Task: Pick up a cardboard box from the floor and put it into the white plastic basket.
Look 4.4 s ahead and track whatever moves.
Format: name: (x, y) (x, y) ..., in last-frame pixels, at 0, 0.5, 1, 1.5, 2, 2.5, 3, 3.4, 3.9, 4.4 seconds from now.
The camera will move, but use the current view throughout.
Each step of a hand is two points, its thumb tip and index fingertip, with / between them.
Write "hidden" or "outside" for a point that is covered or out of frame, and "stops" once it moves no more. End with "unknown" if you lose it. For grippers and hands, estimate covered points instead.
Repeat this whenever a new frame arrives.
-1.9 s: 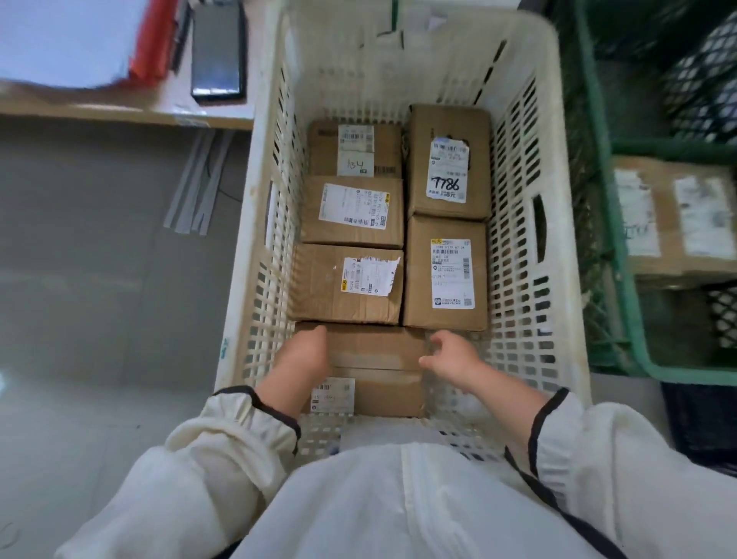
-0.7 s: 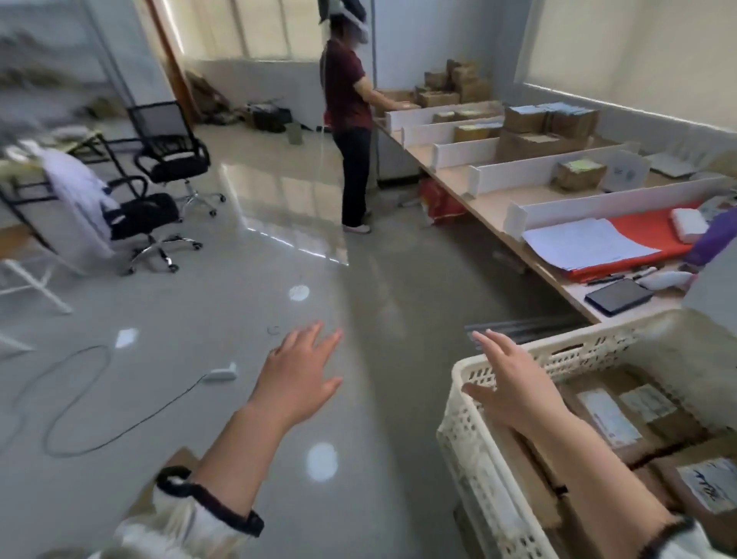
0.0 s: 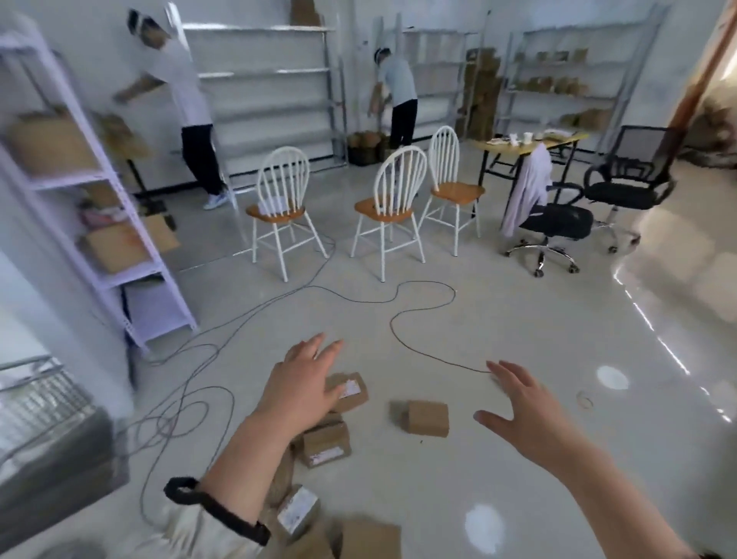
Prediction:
cardboard box with blue-marked label and black scribble: (326, 444) (326, 444) (326, 444) (326, 444) (326, 444) (334, 443) (341, 463) (339, 462) (339, 454) (336, 376)
left hand: (346, 379)/(341, 333) (309, 415)/(290, 381) (289, 416)/(275, 394) (289, 402)/(279, 390) (319, 446)/(308, 425) (329, 450)/(320, 430) (330, 477)/(327, 489) (325, 473)/(323, 480) (330, 467)/(327, 468) (316, 391)/(317, 380)
right hand: (473, 406)/(487, 355) (445, 402)/(440, 364) (412, 413)/(410, 388) (343, 392)/(346, 375) (338, 425)/(350, 416) (340, 422)/(345, 428) (349, 455)/(350, 458) (353, 457)/(352, 457) (359, 457)/(349, 448) (362, 383)/(350, 370)

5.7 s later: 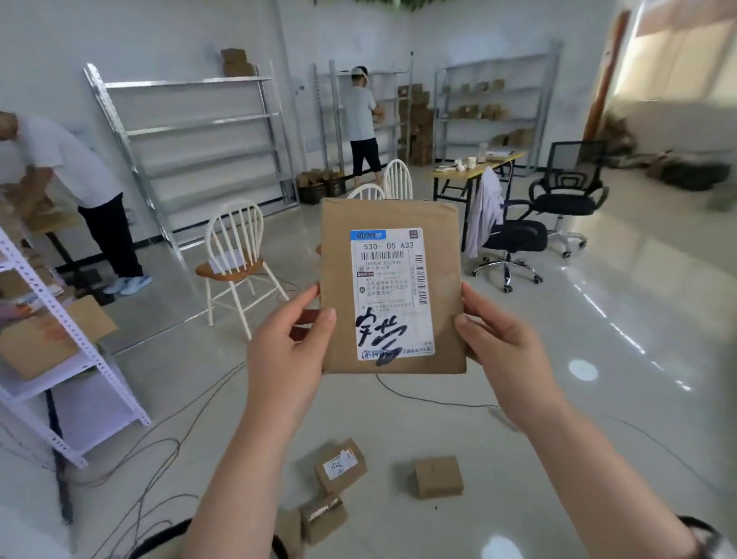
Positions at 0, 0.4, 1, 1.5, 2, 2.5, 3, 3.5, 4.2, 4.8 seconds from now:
cardboard box with blue-marked label and black scribble: (391, 286) (700, 302) hidden hidden hidden hidden hidden hidden hidden hidden
left hand: (330, 309)/(326, 280) (581, 305)/(582, 272) outside unknown
right hand: (455, 318)/(447, 278) outside unknown

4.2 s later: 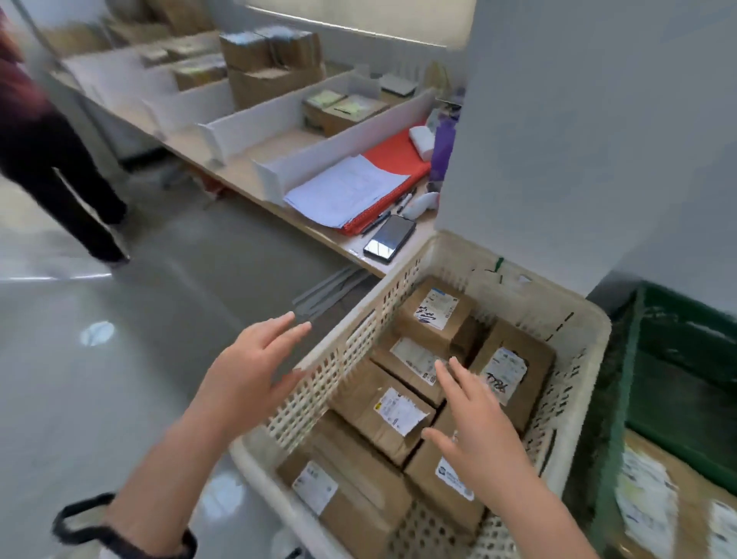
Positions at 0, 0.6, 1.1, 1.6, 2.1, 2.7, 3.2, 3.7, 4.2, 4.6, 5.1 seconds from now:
right hand: (418, 420)/(436, 349) outside unknown

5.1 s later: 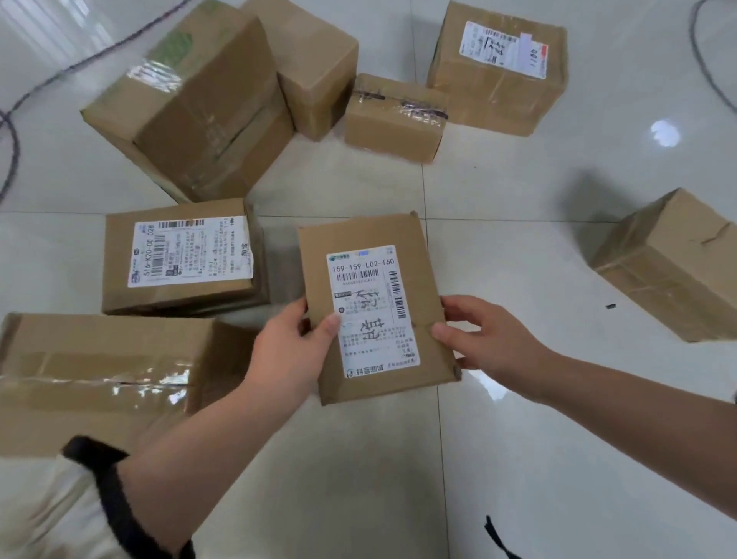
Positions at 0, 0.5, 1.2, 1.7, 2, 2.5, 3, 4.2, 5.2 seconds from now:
cardboard box with white 159-159 label: (375, 308) (416, 69) hidden hidden hidden hidden hidden hidden hidden
left hand: (335, 314)/(331, 296) (299, 249)/(310, 194) unknown
right hand: (430, 323)/(420, 306) (544, 259)/(476, 225) unknown

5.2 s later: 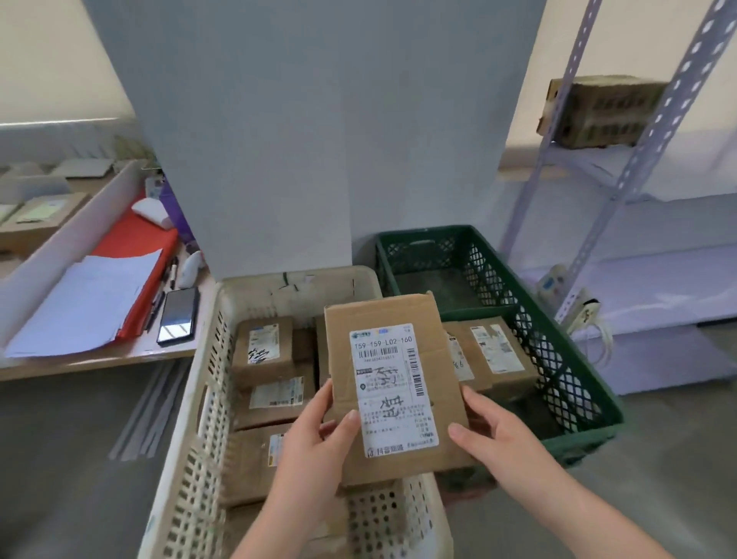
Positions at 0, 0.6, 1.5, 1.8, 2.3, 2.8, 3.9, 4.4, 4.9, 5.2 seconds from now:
cardboard box with white 159-159 label: (395, 388) (335, 434) (282, 384) (319, 331) (342, 314) (343, 317) (345, 324) (345, 324) hidden hidden
left hand: (356, 411)/(344, 372) (304, 466)/(292, 442) (246, 401)/(242, 393) (290, 344)/(284, 340) (331, 327)/(311, 316) (337, 337)/(313, 327) (233, 359)/(214, 311) outside unknown
right hand: (442, 428)/(443, 379) (386, 457)/(371, 417) (322, 403)/(317, 376) (355, 349)/(347, 331) (351, 328)/(371, 308) (358, 347)/(353, 316) (319, 380)/(297, 323) (247, 497)/(176, 463) unknown

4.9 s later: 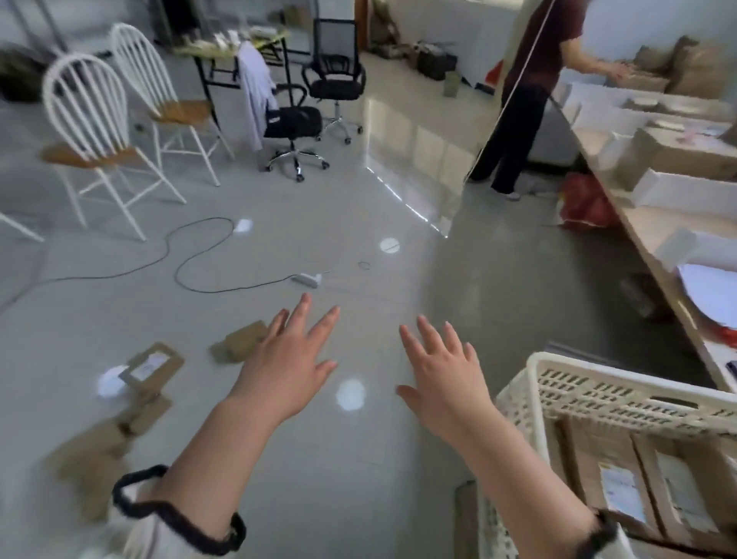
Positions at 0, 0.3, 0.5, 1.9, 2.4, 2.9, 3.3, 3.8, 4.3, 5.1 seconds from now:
cardboard box with white 530-D5 A68 label: (98, 493) (98, 493) (98, 493) (182, 541) (195, 539) (181, 539) (184, 552) (189, 549) (146, 513) outside
left hand: (336, 354)/(335, 298) (80, 416)/(59, 360) outside (158, 557)/outside outside outside outside outside (125, 537)/(103, 542) outside
right hand: (394, 379)/(402, 316) (192, 424)/(188, 361) (115, 470)/(103, 411) (177, 506)/(182, 505) (209, 518)/(208, 513) (201, 523)/(187, 507) (194, 532)/(198, 525) (195, 529)/(203, 524) (174, 516)/(151, 504) outside

